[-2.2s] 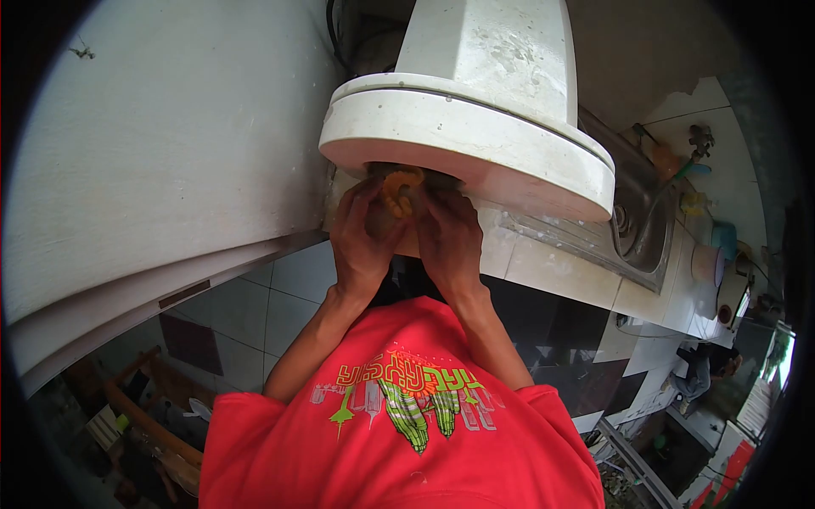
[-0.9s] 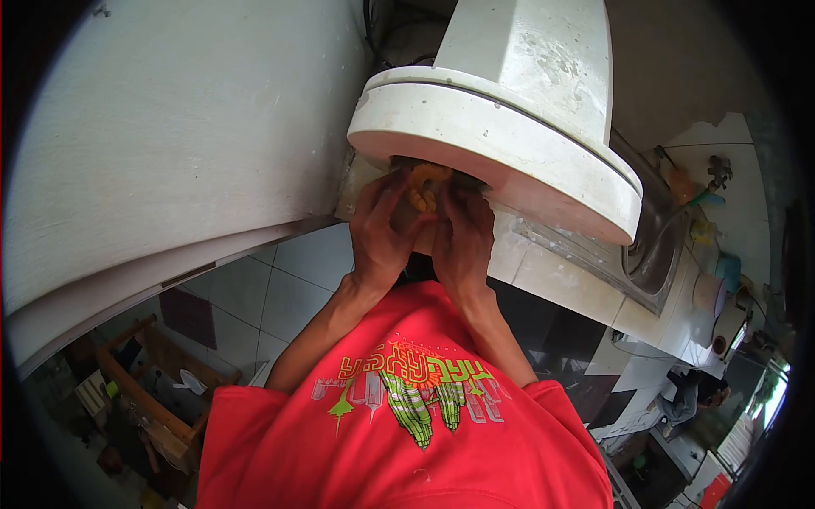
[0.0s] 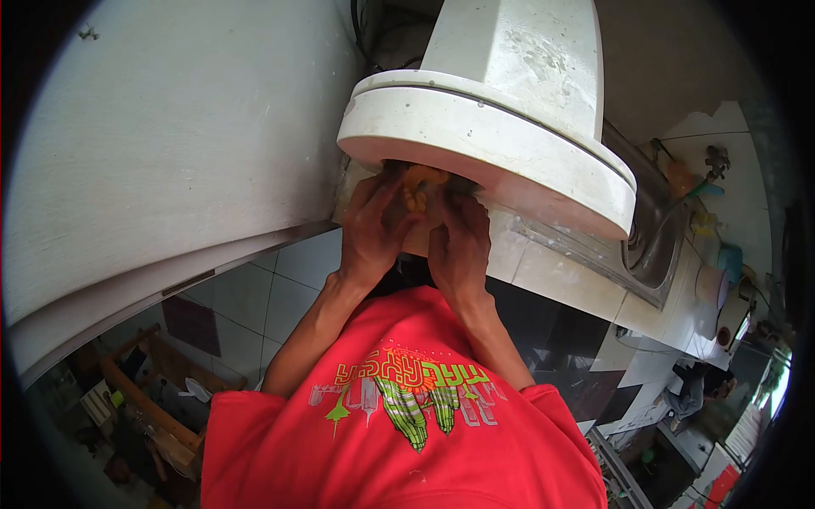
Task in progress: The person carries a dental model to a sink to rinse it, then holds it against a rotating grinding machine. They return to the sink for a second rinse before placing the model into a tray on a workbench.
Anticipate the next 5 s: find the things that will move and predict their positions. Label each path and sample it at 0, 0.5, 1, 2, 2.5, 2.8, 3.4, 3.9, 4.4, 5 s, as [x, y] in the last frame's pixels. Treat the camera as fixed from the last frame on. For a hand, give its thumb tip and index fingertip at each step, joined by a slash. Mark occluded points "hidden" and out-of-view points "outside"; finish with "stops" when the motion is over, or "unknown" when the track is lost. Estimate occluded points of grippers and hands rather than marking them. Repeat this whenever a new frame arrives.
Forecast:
right hand: [446, 229]/[440, 190] [449, 238]/[443, 195] [448, 237]/[444, 195] [440, 222]/[439, 185] [427, 223]/[435, 182] [431, 220]/[433, 181] [428, 222]/[434, 178] [430, 218]/[433, 180] [439, 218]/[435, 182] [448, 231]/[441, 190]

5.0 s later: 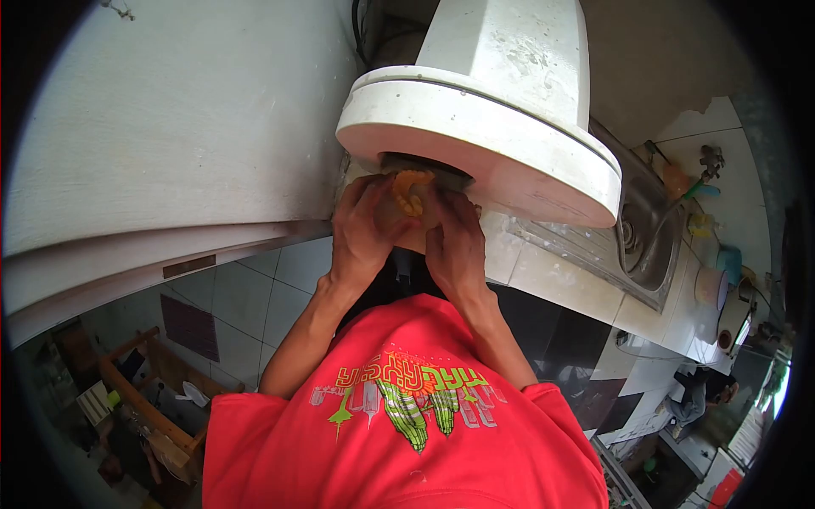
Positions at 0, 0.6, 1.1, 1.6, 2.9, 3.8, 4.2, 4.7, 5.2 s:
yellow horseshoe-shaped dental model: [407, 190] [412, 197] [421, 182] [422, 181] [430, 176] [433, 180] [436, 192] [417, 215] [564, 248]
left hand: [409, 219]/[397, 171] [407, 214]/[395, 177] [411, 199]/[403, 171] [413, 198]/[404, 171] [416, 205]/[425, 191] [429, 201]/[432, 183] [425, 219]/[431, 204] [340, 171]/[319, 137] outside/[421, 25]
right hand: [442, 226]/[435, 185] [454, 224]/[453, 198] [452, 215]/[450, 182] [452, 219]/[450, 183] [450, 221]/[443, 179] [447, 218]/[446, 175] [449, 226]/[457, 186] [422, 239]/[428, 222] [562, 258]/[569, 252]

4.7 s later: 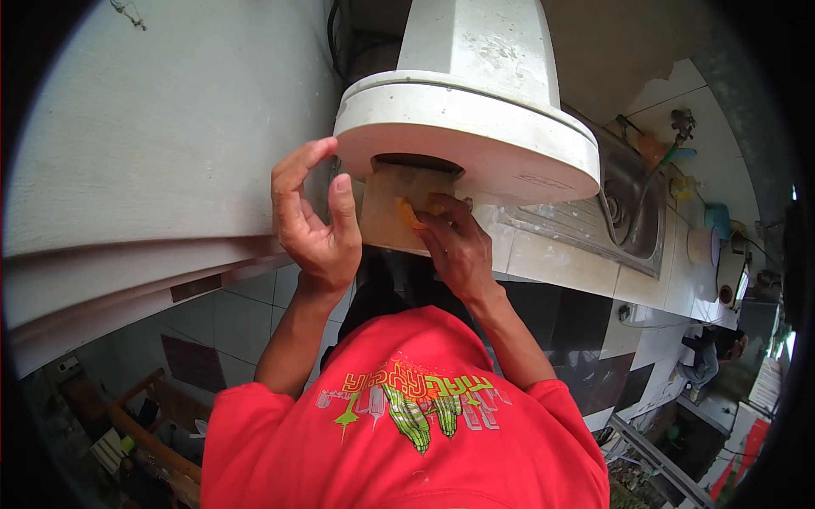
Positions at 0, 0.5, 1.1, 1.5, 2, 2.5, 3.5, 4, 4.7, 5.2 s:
yellow horseshoe-shaped dental model: [413, 214] [554, 229] [553, 220] [553, 220] [553, 220] [553, 220] [639, 176] [645, 176] [643, 168] [654, 188]
long grey hose: [602, 204] [602, 204] [602, 204] [602, 204] [603, 180] [600, 187] [597, 180] stops
left hand: [342, 173]/[320, 142] [388, 9]/[394, 35] [357, 49]/[365, 78] [310, 35]/[325, 56] [408, 349]/[375, 324] [558, 219]/[541, 211] [642, 173]/[636, 166] [646, 168]/[644, 169] [647, 163]/[643, 162] [638, 170]/[641, 178]
right hand: [421, 235]/[424, 218] [554, 239]/[560, 232] [604, 269]/[609, 259] [652, 230]/[654, 223] [644, 158]/[647, 159] [643, 160]/[643, 169] [652, 172]/[648, 170] [653, 184]/[649, 179] [645, 161]/[637, 162] [663, 184]/[655, 177]

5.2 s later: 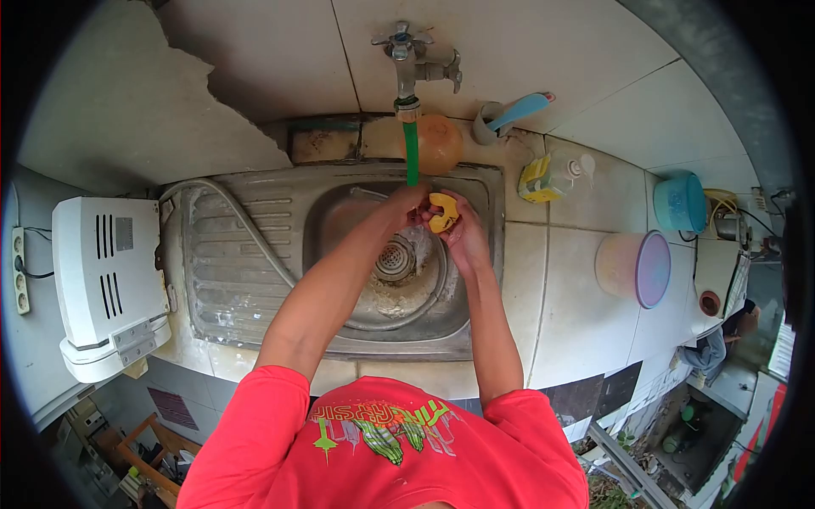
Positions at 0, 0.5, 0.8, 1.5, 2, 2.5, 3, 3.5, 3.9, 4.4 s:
yellow horseshoe-shaped dental model: [444, 213] [442, 228] [399, 227] [410, 209] [403, 226] [416, 201] [365, 237] [306, 281] [317, 323] [424, 254]
left hand: [427, 182]/[432, 196] [434, 207]/[420, 212] [390, 204]/[404, 212] [402, 197]/[411, 204] [398, 204]/[408, 215] [423, 206]/[420, 194] [355, 245]/[373, 217] [298, 288]/[302, 257] [320, 327]/[318, 293] [257, 449]/[263, 432]
right hand: [463, 199]/[442, 191] [457, 224]/[446, 214] [415, 200]/[412, 195] [393, 222]/[386, 216] [413, 205]/[407, 194] [435, 85]/[446, 60] [379, 56]/[423, 49] [397, 260]/[384, 237] [315, 340]/[300, 319] [419, 260]/[429, 250]

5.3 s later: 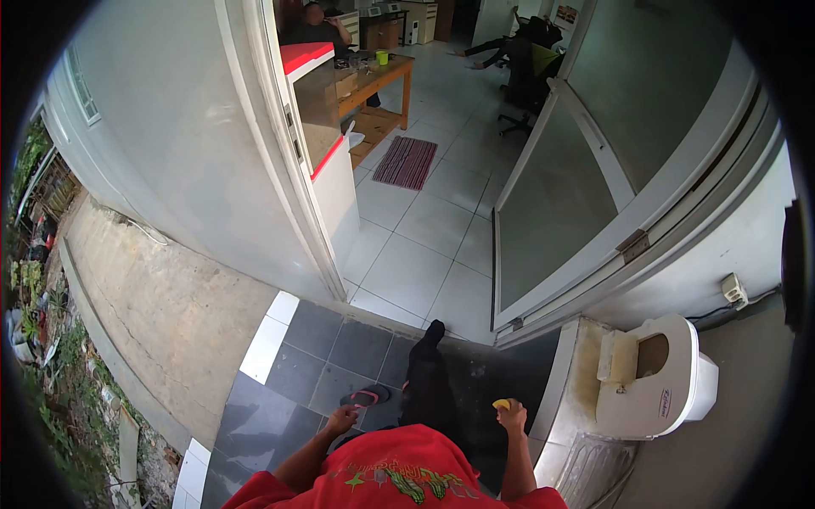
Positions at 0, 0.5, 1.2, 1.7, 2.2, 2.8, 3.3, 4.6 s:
yellow horseshoe-shaped dental model: [502, 405] [497, 261] [495, 177] [461, 66] [477, 94] [475, 65] hidden [468, 17]
left hand: [356, 411]/[355, 411] [395, 300]/[391, 296] [368, 215]/[366, 220] [415, 67]/[416, 72] outside outside outside [451, 18]/[451, 18]
right hand: [499, 407]/[506, 400] [497, 264]/[499, 258] [492, 177]/[494, 177] [461, 64]/[456, 66] [473, 93]/[477, 94] [471, 65]/[474, 65] [472, 63]/[473, 68] [466, 17]/[467, 18]

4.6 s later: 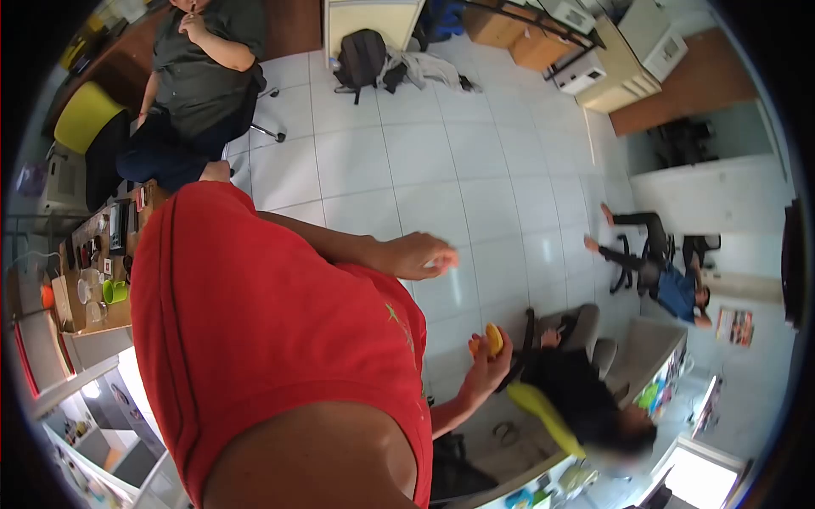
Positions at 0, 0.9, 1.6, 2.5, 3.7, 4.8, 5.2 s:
yellow horseshoe-shaped dental model: [490, 340] [582, 253] hidden [646, 317] [664, 356] [667, 378] [667, 384]
left hand: [440, 274]/[451, 267] [667, 181]/[672, 178] [726, 170]/[732, 161] [754, 289]/[759, 286] [673, 353]/[670, 355] [669, 379]/[664, 380] [669, 385]/[665, 387]
right hand: [484, 333]/[494, 327] [578, 249]/[581, 248] [624, 254]/[624, 258] [647, 314]/[646, 318] [664, 359]/[662, 361] [662, 380]/[660, 379] [642, 363]/[639, 363]

